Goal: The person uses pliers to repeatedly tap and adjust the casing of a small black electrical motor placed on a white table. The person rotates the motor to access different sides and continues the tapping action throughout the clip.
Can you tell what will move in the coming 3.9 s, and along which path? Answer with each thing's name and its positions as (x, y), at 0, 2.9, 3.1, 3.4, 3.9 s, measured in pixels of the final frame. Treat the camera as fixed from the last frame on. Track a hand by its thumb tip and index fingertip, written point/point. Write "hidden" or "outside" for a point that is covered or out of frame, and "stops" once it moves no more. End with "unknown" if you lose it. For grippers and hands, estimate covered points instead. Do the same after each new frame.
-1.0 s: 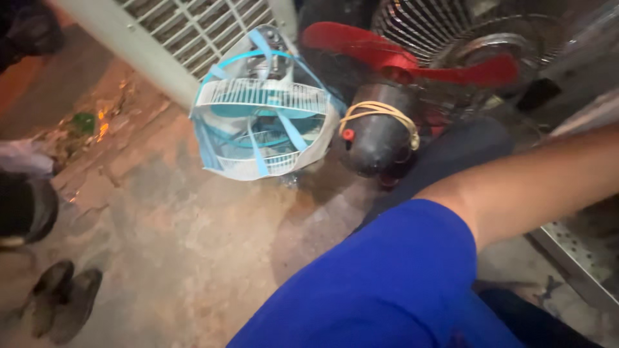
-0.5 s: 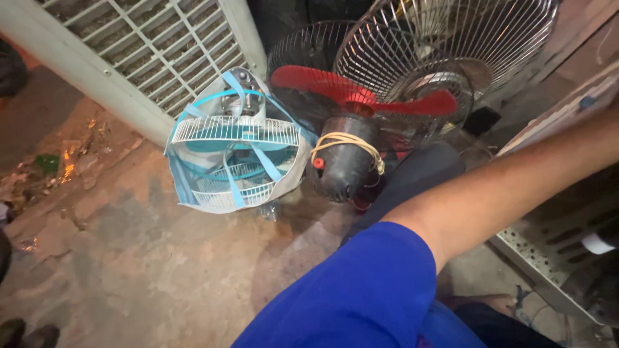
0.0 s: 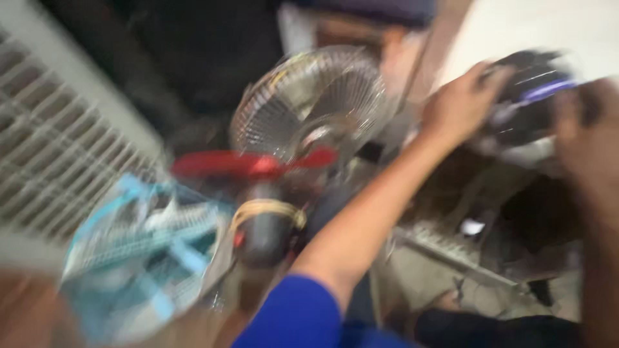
small black electric motor: (530, 97) (572, 98) (552, 89) (550, 86) (547, 96)
left hand: (509, 76)/(493, 64) (505, 110)/(536, 50) (489, 101)/(511, 61) (504, 88)/(506, 54) (501, 94)/(521, 53)

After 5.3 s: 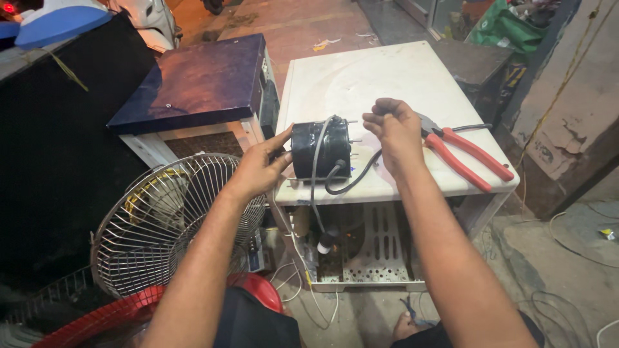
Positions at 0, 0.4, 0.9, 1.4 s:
right hand: (386, 114)/(378, 101) (360, 119)/(356, 114) (359, 130)/(354, 122) (358, 131)/(358, 121)

